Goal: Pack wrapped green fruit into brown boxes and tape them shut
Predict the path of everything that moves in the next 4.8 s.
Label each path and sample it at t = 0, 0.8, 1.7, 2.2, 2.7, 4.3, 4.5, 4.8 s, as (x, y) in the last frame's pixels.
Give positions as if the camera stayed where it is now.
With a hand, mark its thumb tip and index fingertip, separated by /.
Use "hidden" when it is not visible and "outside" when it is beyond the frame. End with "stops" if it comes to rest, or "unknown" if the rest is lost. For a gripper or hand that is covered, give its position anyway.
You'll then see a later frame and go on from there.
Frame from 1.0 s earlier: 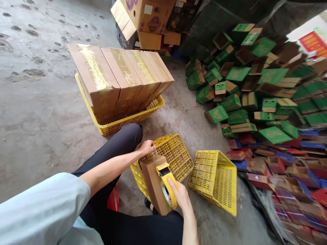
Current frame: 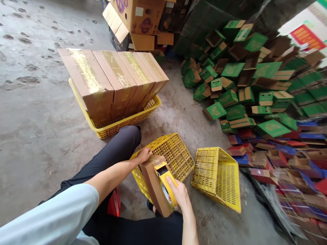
yellow tape dispenser: (166, 183) (167, 183) (168, 184) (168, 186) (170, 187) (173, 197) (172, 200) (175, 205)
small brown cardboard box: (156, 185) (158, 185) (159, 187) (161, 191) (163, 192) (164, 195) stops
left hand: (150, 153)/(151, 154) (151, 157)/(152, 152) (157, 162)/(158, 157) (157, 176)/(163, 165) (154, 186)/(164, 166) (153, 189)/(165, 170) (154, 190)/(165, 172) (154, 190)/(165, 173)
right hand: (167, 177)/(169, 187) (168, 177)/(169, 187) (169, 177)/(170, 187) (169, 179)/(170, 188) (170, 180)/(170, 189) (171, 186)/(171, 195) (173, 190)/(173, 200) (175, 197)/(173, 204)

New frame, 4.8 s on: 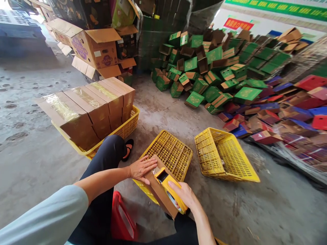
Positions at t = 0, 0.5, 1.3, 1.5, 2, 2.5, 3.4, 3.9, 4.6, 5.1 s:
yellow tape dispenser: (172, 189) (173, 192) (175, 197) (175, 196) (175, 198) (177, 201) (180, 205) (186, 213) (178, 201) (179, 200)
small brown cardboard box: (163, 187) (163, 188) (163, 188) (162, 187) (163, 188) (163, 187) (163, 187) (164, 189) (161, 177) (162, 177)
left hand: (150, 185)/(157, 165) (149, 195)/(162, 171) (149, 193)/(161, 171) (148, 193)/(161, 172) (152, 199)/(165, 176) (151, 199)/(164, 178) (156, 201)/(168, 182) (155, 208)/(170, 187) (153, 186)/(166, 178) (156, 195)/(169, 176)

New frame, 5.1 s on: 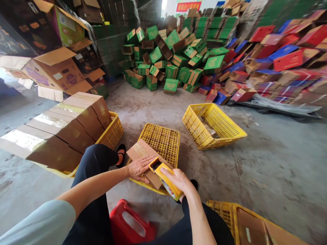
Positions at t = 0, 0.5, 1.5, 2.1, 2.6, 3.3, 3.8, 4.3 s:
yellow tape dispenser: (167, 178) (170, 183) (180, 195) (179, 194) (183, 200) (189, 208) hidden hidden
left hand: (148, 183)/(155, 161) (149, 184)/(156, 162) (151, 190)/(161, 169) (155, 195)/(165, 172) (157, 201)/(167, 176) (158, 203)/(169, 180) (159, 212)/(172, 187) (159, 208)/(172, 187)
right hand: (161, 168)/(166, 179) (167, 174)/(172, 186) (175, 186)/(180, 196) (176, 187)/(180, 196) (179, 191)/(184, 201) (184, 199)/(190, 210) unknown

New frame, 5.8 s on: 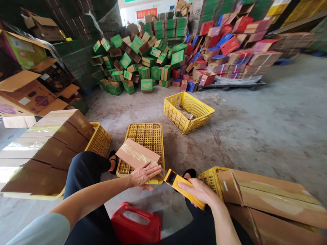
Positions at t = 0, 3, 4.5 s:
yellow tape dispenser: (184, 189) (152, 151) (150, 152)
small brown cardboard box: (138, 157) (147, 162) (125, 149)
left hand: (153, 190)/(160, 170) (127, 155)/(132, 161) (123, 170)/(133, 147)
right hand: (179, 182)/(184, 189) (148, 149)/(155, 152) (146, 146)/(152, 151)

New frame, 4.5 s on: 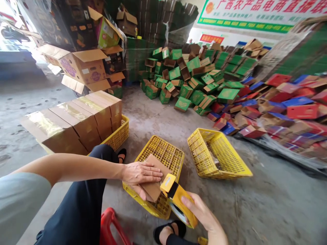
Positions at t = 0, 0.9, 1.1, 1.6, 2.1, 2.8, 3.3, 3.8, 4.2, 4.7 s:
yellow tape dispenser: (179, 201) (183, 209) (185, 211) (190, 224) (194, 234) (184, 231) outside (186, 242) (180, 229) (174, 222)
small brown cardboard box: (154, 178) (155, 180) (155, 180) (154, 181) (154, 183) (156, 190) (156, 186) (158, 190) (158, 190) (149, 182)
left hand: (145, 204)/(163, 181) (149, 206)/(168, 181) (148, 207)/(168, 181) (148, 205)/(167, 187) (148, 205)/(166, 190) (151, 220)/(169, 210) (148, 211)/(163, 204) (146, 217)/(166, 205) (147, 216)/(167, 202) (156, 160)/(148, 169)
right hand: (181, 195)/(177, 195) (186, 200)/(182, 205) (191, 204)/(185, 208) (197, 220)/(190, 216) (200, 233)/(189, 224) (184, 224)/(181, 227) outside (188, 237)/(184, 237) (176, 218)/(176, 227) (171, 210)/(171, 225)

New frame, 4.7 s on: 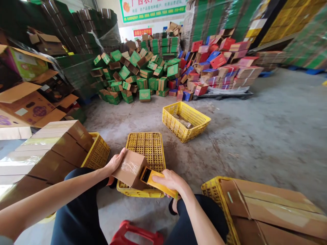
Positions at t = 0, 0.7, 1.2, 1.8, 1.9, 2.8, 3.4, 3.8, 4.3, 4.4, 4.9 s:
yellow tape dispenser: (159, 182) (148, 198) (159, 193) (135, 173) (137, 172) (140, 170) (146, 171) (153, 177) (154, 177) (154, 177) (163, 183)
small brown cardboard box: (131, 169) (119, 184) (142, 182) (131, 177) (131, 175) (136, 174) (141, 174) stops
left hand: (127, 148)/(128, 160) (107, 164)/(117, 176) (120, 163)/(131, 169) (110, 164)/(118, 161) (113, 166)/(116, 159) (130, 182)/(129, 164) (133, 183)/(139, 163) (133, 185)/(140, 165) (135, 185)/(143, 167) stops
right hand: (153, 176)/(159, 187) (142, 190)/(153, 197) (152, 185)/(165, 189) (131, 168)/(137, 174) (130, 168)/(137, 173) (136, 166)/(142, 171) (142, 164)/(148, 172) (150, 170)/(156, 178) (150, 170)/(156, 180) (150, 170)/(156, 180) (159, 175)/(165, 185)

